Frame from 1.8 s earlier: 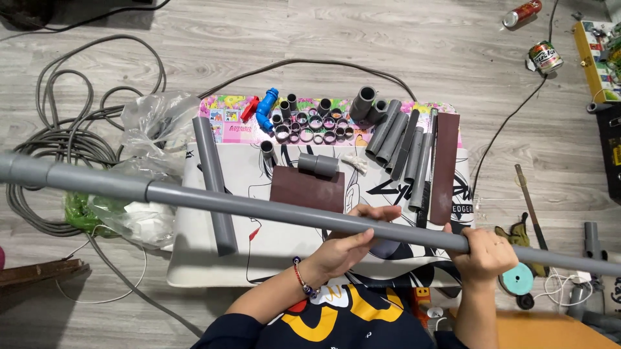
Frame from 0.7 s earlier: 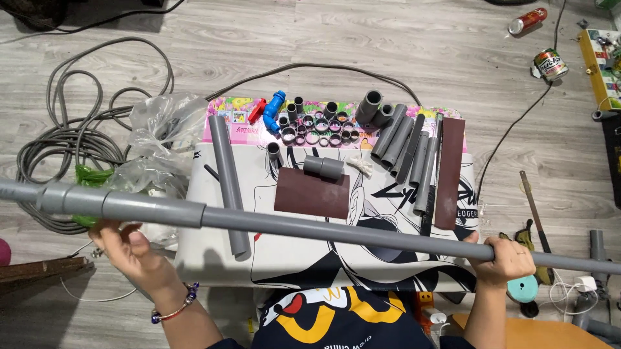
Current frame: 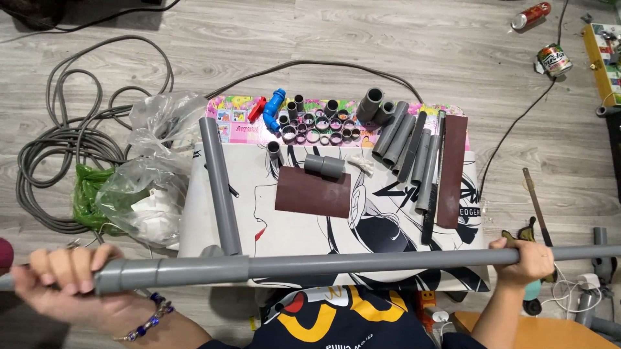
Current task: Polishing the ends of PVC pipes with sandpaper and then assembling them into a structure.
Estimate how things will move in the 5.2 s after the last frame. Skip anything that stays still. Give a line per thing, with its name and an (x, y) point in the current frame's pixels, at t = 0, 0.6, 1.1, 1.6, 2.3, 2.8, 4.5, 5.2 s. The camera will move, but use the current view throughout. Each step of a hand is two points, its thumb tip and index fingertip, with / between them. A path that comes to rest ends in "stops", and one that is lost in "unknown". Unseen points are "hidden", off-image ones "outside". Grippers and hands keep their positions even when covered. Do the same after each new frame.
long gray PVC pipe with tee fitting: (417, 260) (426, 245) (432, 234) (431, 235) (416, 222) (414, 221) (411, 148) (377, 140)
short gray PVC pipe with slanted tip: (44, 278) (139, 211) (163, 168) (142, 164) (166, 148) (174, 148) hidden hidden
gray PVC reducer coupling: (124, 275) (215, 220) (247, 191) (225, 188) (235, 170) (240, 168) hidden hidden
left hand: (18, 269)/(51, 287) (130, 184)/(152, 213) (146, 151)/(180, 188) (155, 135)/(168, 177) (172, 110)/(183, 153) (177, 112)/(189, 147) (189, 137)/(183, 128) outside/(197, 12)
right hand: (509, 237)/(511, 242) (516, 249)/(519, 250) (530, 255)/(531, 253) (513, 254)/(516, 252) (508, 248)/(508, 251) (509, 246)/(508, 248) (547, 200)/(551, 212) (581, 272)/(600, 276)

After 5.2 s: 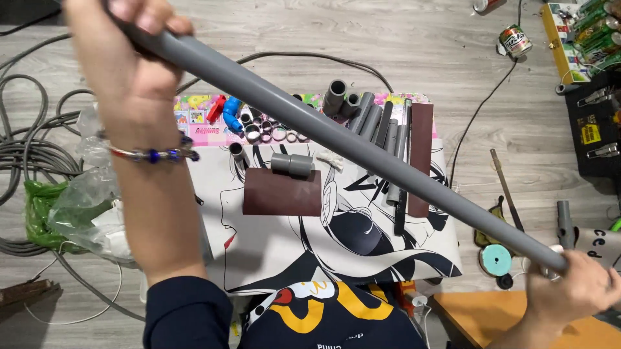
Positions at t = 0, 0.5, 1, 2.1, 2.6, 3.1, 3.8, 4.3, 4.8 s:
long gray PVC pipe with tee fitting: (340, 141) (353, 118) (328, 71) (237, 20) outside outside (281, 98) (272, 121) (286, 106)
left hand: outside/(116, 12) outside/(207, 4) (386, 123)/(350, 84) (220, 79)/(210, 60) (146, 182)/(143, 145) (173, 146)/(187, 113) (330, 135)/(318, 137) (365, 197)/(353, 193) (341, 138)/(333, 139)
right hand: (544, 252)/(561, 255) (573, 264)/(577, 274) (405, 236)/(409, 226) (233, 52)/(237, 59) outside (250, 98)/(256, 114) (425, 315)/(425, 261) unknown

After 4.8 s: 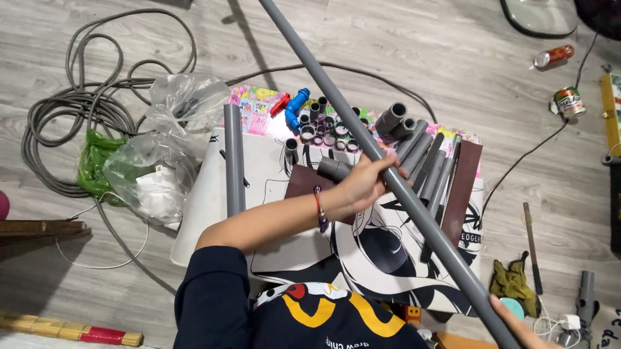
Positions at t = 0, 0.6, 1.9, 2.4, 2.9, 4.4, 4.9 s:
long gray PVC pipe with tee fitting: (349, 116) (344, 105) (337, 107) (357, 132) (430, 111) outside outside
left hand: (394, 156)/(385, 156) (371, 118)/(362, 121) (362, 118)/(359, 119) (418, 196)/(410, 188) (469, 136)/(454, 113) unknown

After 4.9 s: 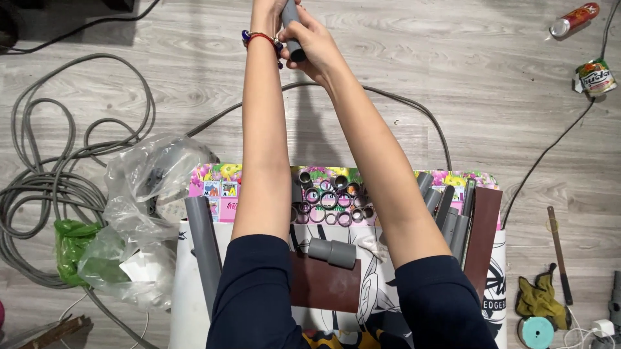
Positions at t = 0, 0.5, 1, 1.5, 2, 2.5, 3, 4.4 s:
long gray PVC pipe with tee fitting: (291, 24) (314, 35) (356, 233) (388, 343) outside (512, 167) (411, 284) (521, 244)
small gray PVC connector: (450, 115) (450, 115) (450, 115) (450, 115) (450, 115) (450, 115) (450, 115) (455, 103)
right hand: (286, 38)/(281, 15) (307, 56)/(304, 15) (381, 325)/(360, 236) (489, 333)/(432, 263) outside (551, 286)/(561, 276) (537, 283)/(533, 270) (449, 123)/(446, 99)

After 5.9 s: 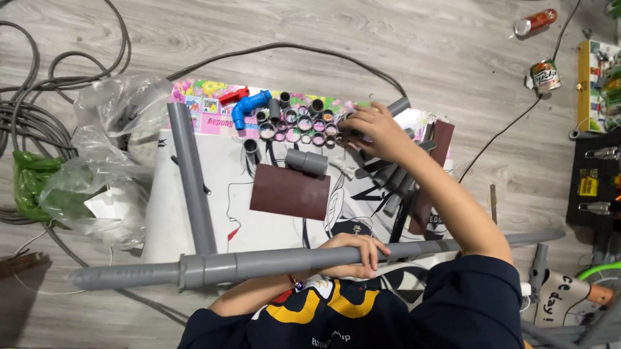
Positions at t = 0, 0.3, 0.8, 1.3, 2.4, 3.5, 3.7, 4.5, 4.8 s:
long gray PVC pipe with tee fitting: (408, 250) (394, 268) (403, 271) (418, 281) (403, 308) (414, 314) (421, 315) (428, 316) (422, 319)
short gray PVC pipe with slanted tip: (126, 277) (136, 267) (167, 228) (215, 231) (215, 274) (229, 290) (232, 281) (242, 285) (228, 295)
gray PVC reducer coupling: (207, 270) (215, 268) (238, 237) (274, 241) (275, 273) (285, 276) (291, 275) (300, 281) (291, 283)
left hand: (377, 277)/(367, 272) (380, 289)/(370, 284) (394, 281)/(392, 274) (275, 328)/(291, 305) (191, 257)/(213, 283) (193, 319)/(217, 304) (199, 288)/(219, 296) (247, 321)/(256, 281) (202, 332)/(227, 301)
right hand: (348, 139)/(343, 127) (369, 118)/(371, 114) (335, 272)/(328, 227) (348, 266)/(340, 242) (347, 272)/(346, 257) (358, 281)/(350, 263) (364, 286)/(349, 262) (374, 286)/(372, 272) (365, 283)/(363, 270)

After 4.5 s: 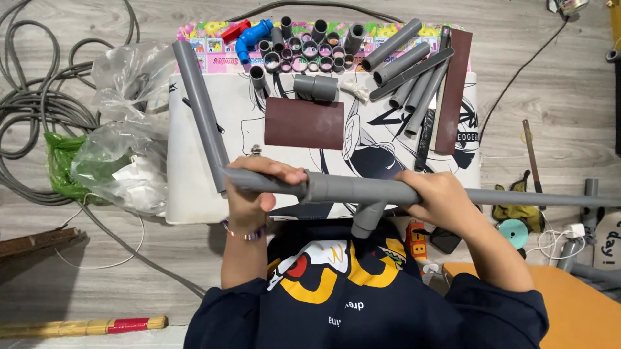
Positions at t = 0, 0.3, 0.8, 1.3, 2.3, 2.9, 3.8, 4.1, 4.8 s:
long gray PVC pipe with tee fitting: (466, 196) (459, 195) (456, 196) (476, 195) (490, 198) (486, 207) (458, 199) (465, 188) (470, 188)
short gray PVC pipe with slanted tip: (262, 181) (248, 180) (241, 180) (119, 209) (398, 128) stops
gray PVC reducer coupling: (322, 188) (313, 185) (306, 183) (332, 189) (338, 198) (327, 213) (296, 181) (309, 180) (210, 93)
left hand: (270, 210)/(275, 173) (223, 203)/(246, 184) (201, 171)/(225, 184) (10, 246)/(80, 235) (311, 111)/(372, 106) (255, 214)/(324, 213) (306, 159)/(291, 171) (326, 187)/(326, 169) (209, 119)/(205, 85)
right hand: (403, 200)/(399, 183) (393, 198)/(389, 183) (387, 193)/(382, 179) (420, 201)/(408, 183) (420, 203)/(418, 194) (413, 214)/(412, 204) (381, 190)/(380, 180) (392, 188)/(388, 176) (398, 182)/(396, 180)

